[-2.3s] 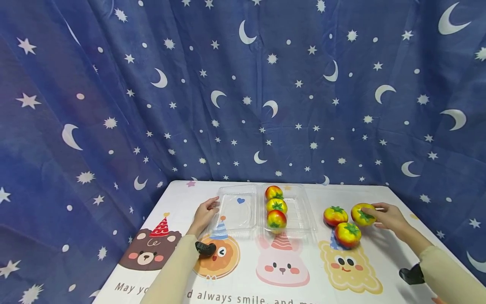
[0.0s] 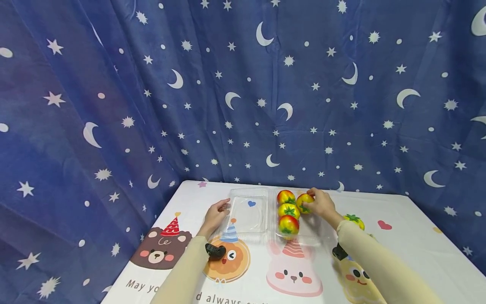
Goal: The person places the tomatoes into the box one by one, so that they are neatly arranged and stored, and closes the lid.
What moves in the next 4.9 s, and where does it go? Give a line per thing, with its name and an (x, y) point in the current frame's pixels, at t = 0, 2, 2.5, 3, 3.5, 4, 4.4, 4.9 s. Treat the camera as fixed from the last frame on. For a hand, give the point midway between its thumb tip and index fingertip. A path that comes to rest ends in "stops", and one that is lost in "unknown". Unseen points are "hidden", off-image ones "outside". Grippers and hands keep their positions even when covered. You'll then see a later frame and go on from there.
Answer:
red-yellow tomato: (353, 223) (349, 224) (346, 224) (342, 208) (325, 204) (313, 204) (311, 208) (311, 210)
right hand: (305, 199) (356, 220) (350, 219) (346, 205) (328, 199) (314, 201) (312, 206) (310, 208)

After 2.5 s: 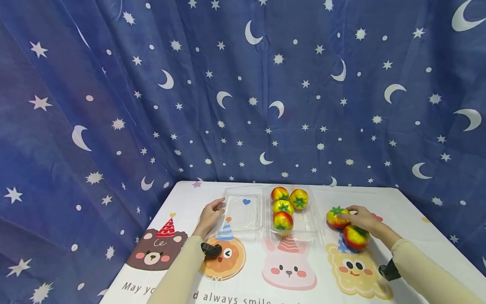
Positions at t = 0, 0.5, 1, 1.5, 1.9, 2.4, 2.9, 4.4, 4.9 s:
red-yellow tomato: (338, 219) (334, 202) (318, 200) (306, 200) (304, 204) stops
right hand: (342, 213) (338, 199) (320, 195) (307, 197) (305, 202) (304, 204) (304, 203) (354, 228) (359, 229)

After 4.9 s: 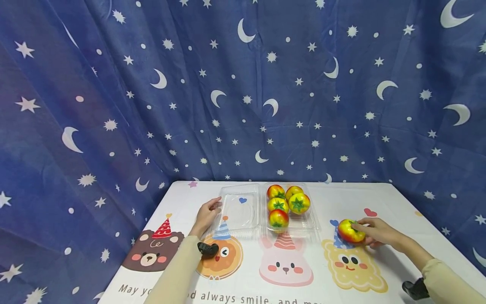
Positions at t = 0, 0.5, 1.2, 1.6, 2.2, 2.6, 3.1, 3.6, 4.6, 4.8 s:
red-yellow tomato: (352, 231) (347, 229) (321, 202) (307, 205) (301, 213) (301, 220) stops
left hand: (220, 203) (220, 203) (220, 204) (220, 204) (220, 203) (220, 203) (220, 203) (221, 201) (221, 191) (221, 187)
right hand: (354, 225) (350, 221) (322, 198) (309, 200) (301, 209) (301, 217) (302, 218) (312, 211) stops

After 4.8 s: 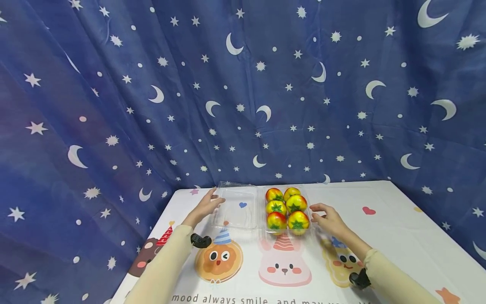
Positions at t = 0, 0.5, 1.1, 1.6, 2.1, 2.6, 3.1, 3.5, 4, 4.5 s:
clear plastic box with hinged lid: (238, 208) (240, 200) (250, 194) (265, 191) (282, 194) (288, 203) (289, 208) stops
left hand: (219, 193) (223, 176) (240, 162) (264, 158) (291, 164) (302, 172) (306, 177) (308, 183) (310, 186) (310, 186)
right hand: (310, 211) (310, 211) (313, 212) (314, 216) (315, 219) stops

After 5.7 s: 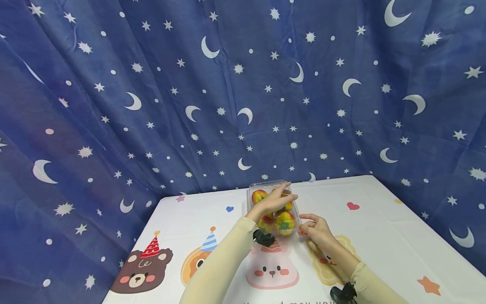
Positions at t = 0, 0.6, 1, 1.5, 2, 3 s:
right hand: (300, 221) (299, 220) (301, 206) (292, 190) (288, 188) unknown

